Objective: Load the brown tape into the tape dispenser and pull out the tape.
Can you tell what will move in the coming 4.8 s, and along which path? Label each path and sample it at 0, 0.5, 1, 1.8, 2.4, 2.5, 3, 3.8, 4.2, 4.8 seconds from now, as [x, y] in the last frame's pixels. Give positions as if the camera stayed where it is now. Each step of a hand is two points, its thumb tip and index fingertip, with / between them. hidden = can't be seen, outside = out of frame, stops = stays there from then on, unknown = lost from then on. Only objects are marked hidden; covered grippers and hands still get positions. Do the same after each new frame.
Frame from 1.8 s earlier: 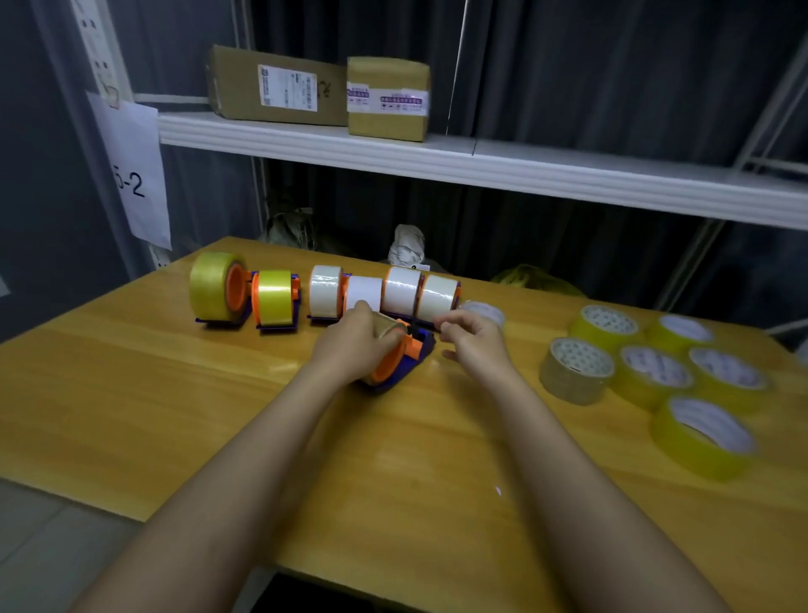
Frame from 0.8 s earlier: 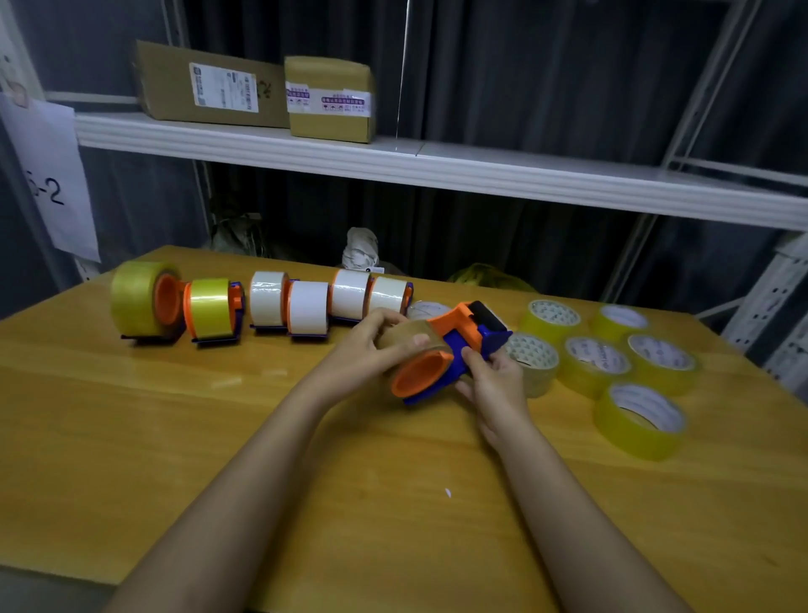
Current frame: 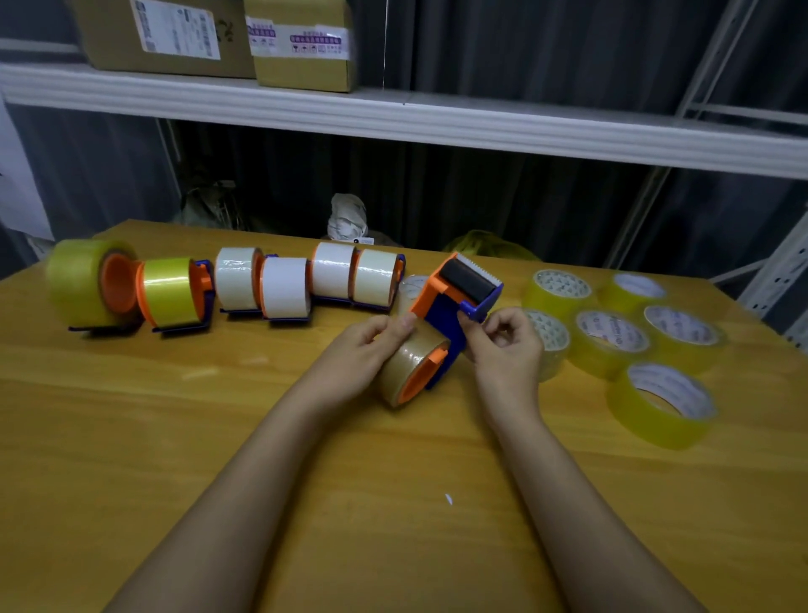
orange and blue tape dispenser: [444, 319] [432, 330] [408, 372] [424, 370] [427, 384] stops
brown tape roll: [412, 363] [393, 341] [389, 347] [407, 328] [409, 337] stops
left hand: [416, 314]/[420, 340] [407, 323]/[389, 293] [406, 331]/[399, 300] [391, 314]/[378, 279] [387, 317]/[384, 284] [388, 317]/[385, 286] [389, 320]/[388, 291] stops
right hand: [464, 318]/[485, 329] [459, 316]/[493, 304] [403, 359]/[407, 323] [430, 338]/[439, 308] [432, 359]/[442, 301] [431, 358]/[441, 302] [427, 356]/[442, 311] stops

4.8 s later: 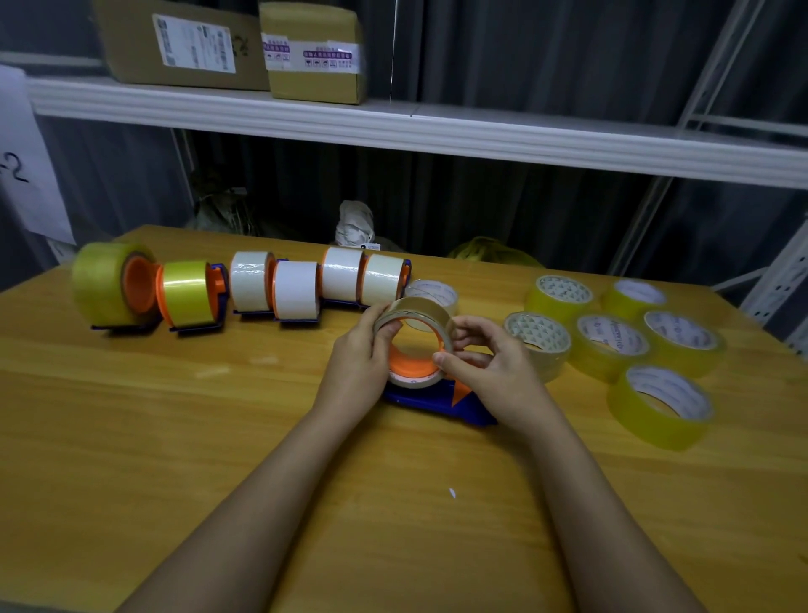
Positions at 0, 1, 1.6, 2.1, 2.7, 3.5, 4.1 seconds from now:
orange and blue tape dispenser: [433, 384] [424, 382] [419, 358] [414, 321] [414, 313] [410, 306] [420, 296]
brown tape roll: [414, 341] [405, 340] [438, 364] [430, 349] [431, 352] [429, 350] [440, 353]
left hand: [391, 317]/[392, 294] [384, 316]/[383, 297] [395, 304]/[413, 328] [399, 311]/[421, 318] [408, 308]/[437, 317] [396, 311]/[422, 333] [408, 317]/[423, 343]
right hand: [432, 354]/[449, 316] [428, 345]/[436, 310] [467, 335]/[444, 305] [457, 317]/[444, 295] [418, 342]/[436, 297] [403, 348]/[430, 302] [437, 328]/[437, 305]

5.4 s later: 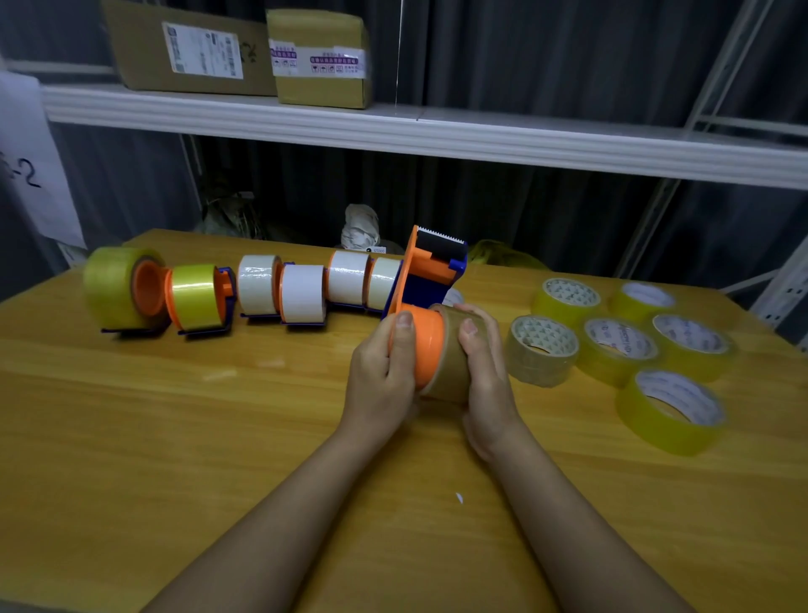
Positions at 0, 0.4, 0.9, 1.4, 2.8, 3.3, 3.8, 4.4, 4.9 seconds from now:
orange and blue tape dispenser: [423, 301] [424, 299] [422, 297] [422, 287] [447, 231] [426, 238] [459, 240] [482, 247] [479, 245]
brown tape roll: [449, 354] [454, 354] [454, 352] [467, 343] [501, 299] [522, 308] stops
yellow tape roll: [567, 303] [567, 303] [567, 303] [567, 303] [567, 303] [567, 303] [567, 303] [567, 300] [573, 278]
left hand: [411, 316]/[426, 332] [410, 318]/[426, 340] [406, 313]/[425, 336] [383, 288]/[402, 326] [439, 221]/[447, 256] [412, 227]/[414, 267] [446, 228]/[454, 269] [470, 235]/[476, 272] [466, 234]/[469, 272]
right hand: [457, 324]/[449, 306] [469, 321]/[454, 304] [469, 317]/[451, 303] [493, 303]/[459, 300] [475, 314]/[489, 266] [439, 316]/[448, 319] [496, 288]/[496, 291] [551, 308]/[562, 309] [564, 281]/[570, 281]

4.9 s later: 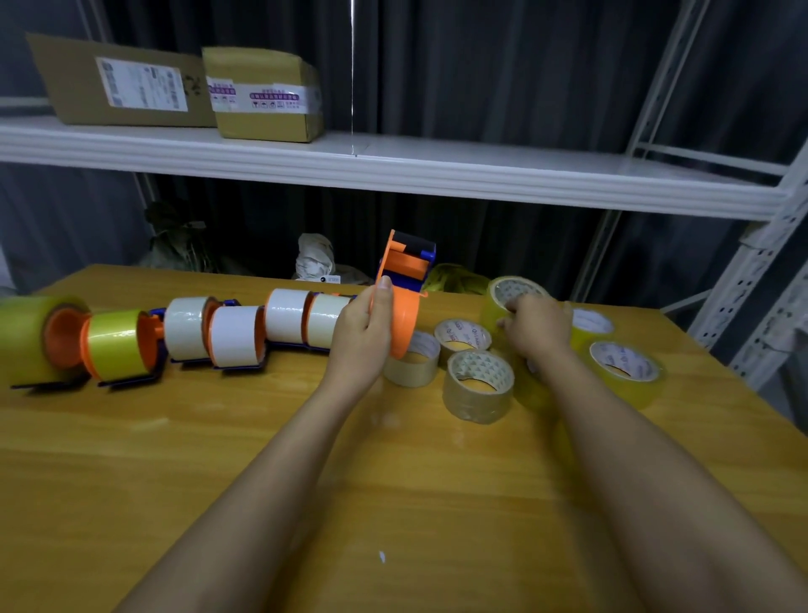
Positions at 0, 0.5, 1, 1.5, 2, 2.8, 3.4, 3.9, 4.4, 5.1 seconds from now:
orange and blue tape dispenser: [401, 289] [381, 299] [337, 344] [333, 356] [339, 352] [331, 348] [338, 352] [342, 349] [333, 355] [335, 350]
yellow tape roll: [514, 307] [453, 313] [400, 354] [386, 386] [375, 391] [381, 393] [383, 397] [387, 393] [376, 399] [380, 395]
left hand: [385, 279]/[394, 315] [358, 280]/[379, 319] [309, 323]/[337, 365] [326, 346]/[356, 354] [317, 349]/[346, 365] [307, 343]/[339, 356] [322, 350]/[344, 372] [328, 361]/[347, 364] [330, 348]/[343, 361] [344, 369]/[349, 362]
right hand: [503, 312]/[509, 311] [448, 295]/[459, 289] [423, 321]/[411, 319] [401, 354]/[404, 351] [351, 391]/[387, 332] [376, 369]/[390, 347] [376, 367]/[402, 354] [387, 366]/[396, 344] [369, 386]/[381, 346] [376, 383]/[390, 341]

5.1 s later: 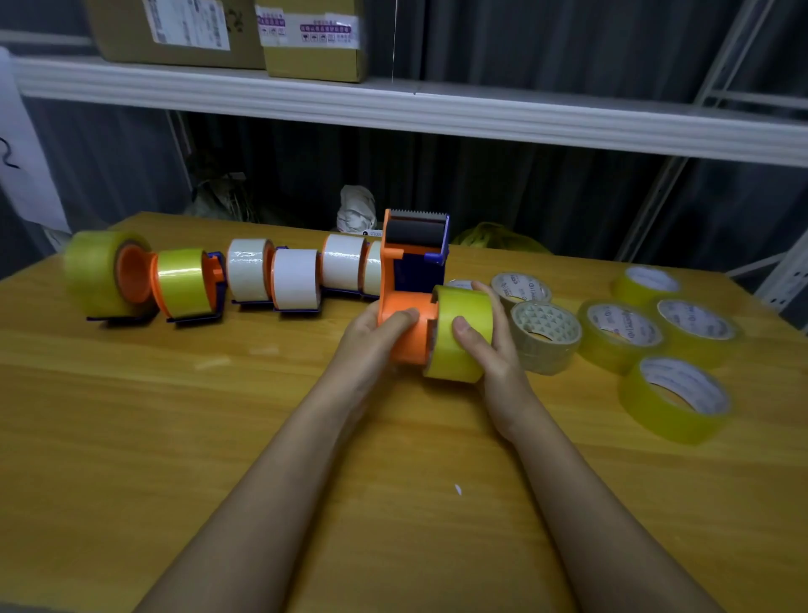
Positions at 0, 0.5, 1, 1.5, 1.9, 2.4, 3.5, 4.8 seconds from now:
orange and blue tape dispenser: [410, 288] [396, 288] [399, 288] [404, 283] [415, 287] [427, 280] [439, 279] [442, 282]
left hand: [418, 308]/[425, 301] [417, 305]/[411, 295] [420, 303]/[407, 290] [416, 303]/[411, 285] [404, 293]/[427, 296] [413, 284]/[428, 305] [431, 298]/[439, 319] [460, 367]/[428, 267]
right hand: [453, 323]/[465, 282] [451, 325]/[459, 283] [440, 333]/[461, 284] [444, 325]/[470, 277] [437, 329]/[460, 282] [446, 319]/[448, 296] [445, 306]/[451, 297] [512, 278]/[446, 286]

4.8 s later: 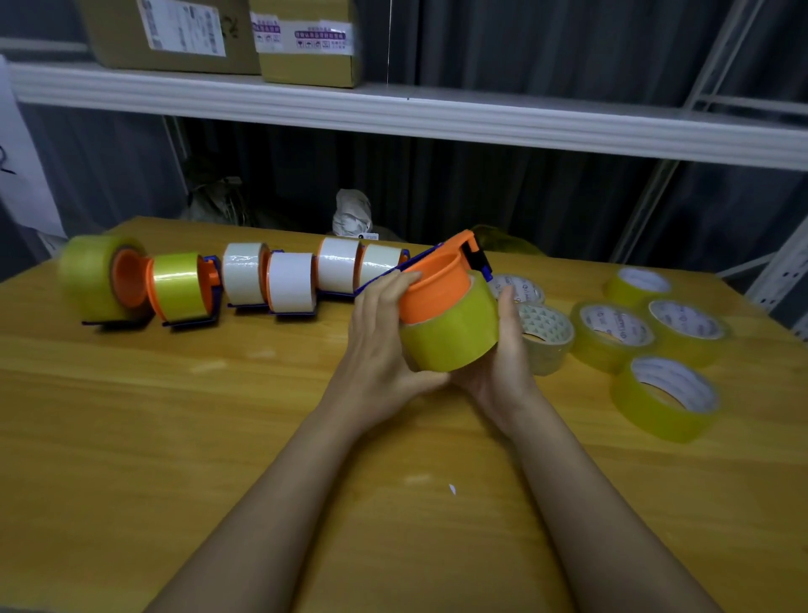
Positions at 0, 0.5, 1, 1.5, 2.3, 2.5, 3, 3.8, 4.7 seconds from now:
orange and blue tape dispenser: [436, 284] [435, 307] [425, 310] [425, 315] [433, 319] [445, 321] [411, 384] [405, 389] [403, 391]
yellow tape roll: [451, 327] [452, 343] [435, 350] [431, 350] [438, 348] [445, 354] [424, 326] [411, 334] [414, 335]
left hand: [454, 367]/[421, 270] [473, 391]/[435, 274] [385, 299]/[407, 278] [367, 305]/[404, 300] [386, 296]/[416, 324] [433, 311]/[420, 358] [393, 287]/[428, 298] [398, 326]/[429, 302] [405, 301]/[427, 307]
right hand: [505, 280]/[440, 288] [516, 289]/[468, 270] [488, 304]/[454, 292] [484, 305]/[451, 306] [485, 305]/[458, 319] [502, 304]/[462, 315] [403, 345]/[445, 269] [399, 365]/[436, 281] [398, 365]/[435, 285]

